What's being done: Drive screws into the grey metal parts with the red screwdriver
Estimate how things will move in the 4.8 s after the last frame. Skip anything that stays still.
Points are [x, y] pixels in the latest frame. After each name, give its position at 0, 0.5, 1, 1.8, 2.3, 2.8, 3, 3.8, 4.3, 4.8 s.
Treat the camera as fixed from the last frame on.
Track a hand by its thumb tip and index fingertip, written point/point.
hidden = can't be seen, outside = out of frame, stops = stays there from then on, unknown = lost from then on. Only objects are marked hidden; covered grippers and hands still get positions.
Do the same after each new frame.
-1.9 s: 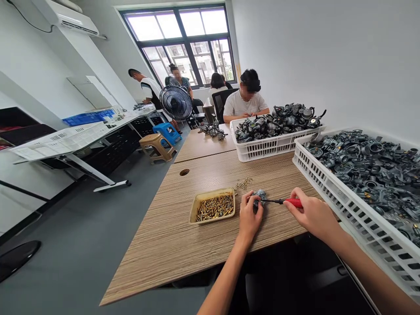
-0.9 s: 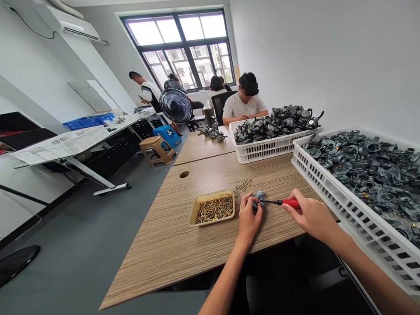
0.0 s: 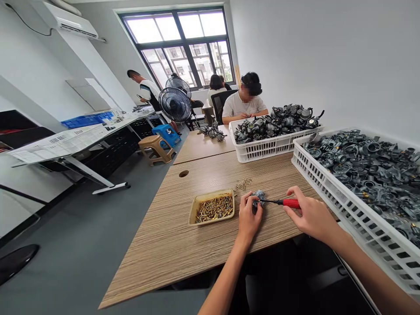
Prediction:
right hand: [286, 205]/[288, 200] [286, 204]/[292, 205] [285, 202]/[295, 206] [286, 205]/[291, 205] [285, 202]/[294, 206] [286, 200]/[297, 207] [286, 199]/[298, 208] [284, 206]/[289, 207] [284, 203]/[293, 206] [284, 200]/[297, 208]

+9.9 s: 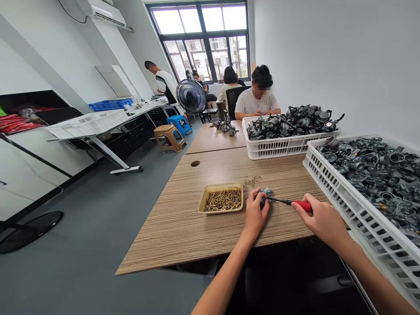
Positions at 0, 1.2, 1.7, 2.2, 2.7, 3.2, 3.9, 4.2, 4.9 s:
left hand: [266, 200]/[268, 198] [265, 200]/[268, 198] [265, 200]/[268, 198] [265, 199]/[268, 197] [265, 200]/[267, 196] [269, 201]/[261, 187] [272, 204]/[264, 191] stops
right hand: [294, 203]/[307, 212] [296, 208]/[299, 204] [295, 207]/[301, 208] [294, 206]/[302, 209] [294, 203]/[304, 210] [296, 203]/[298, 203] [297, 205]/[297, 203] [298, 206]/[298, 205] [299, 208]/[294, 208]

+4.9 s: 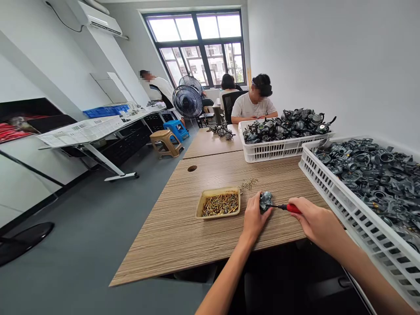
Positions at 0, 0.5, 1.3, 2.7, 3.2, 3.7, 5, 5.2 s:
right hand: [295, 210]/[290, 210] [293, 212]/[295, 215] [294, 213]/[294, 217] [298, 209]/[295, 208] stops

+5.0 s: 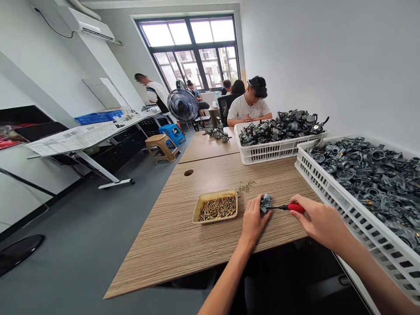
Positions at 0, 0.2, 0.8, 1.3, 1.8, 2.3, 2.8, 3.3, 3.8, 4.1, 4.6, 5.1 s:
red-handled screwdriver: [287, 207] [287, 208] [288, 207] [288, 207] [287, 208] [287, 209] [287, 208] [295, 200] [295, 200] [292, 203] [287, 206] [288, 207]
left hand: [269, 209]/[263, 194] [269, 209]/[263, 194] [269, 210]/[264, 194] [269, 211]/[265, 196] [269, 210]/[264, 195] [269, 210]/[265, 195] [268, 210]/[264, 196] [262, 209]/[255, 191] [263, 204]/[259, 200] [259, 201]/[259, 202] stops
right hand: [294, 209]/[293, 209] [294, 209]/[293, 210] [294, 209]/[294, 211] [295, 209]/[294, 212] [296, 209]/[290, 211] [292, 211]/[298, 215] [292, 209]/[298, 212] [297, 202]/[302, 205] [298, 202]/[303, 205] [295, 204]/[299, 208] [293, 209]/[292, 210] [294, 210]/[292, 210]

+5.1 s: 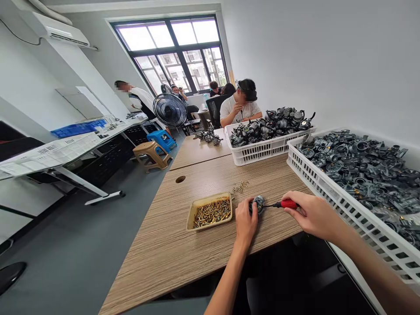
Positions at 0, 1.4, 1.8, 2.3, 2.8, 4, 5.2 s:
right hand: [287, 207]/[284, 207] [287, 214]/[280, 217] [286, 210]/[281, 212] [286, 210]/[282, 212] [286, 211]/[281, 212] [287, 210]/[282, 213] [287, 212]/[285, 217]

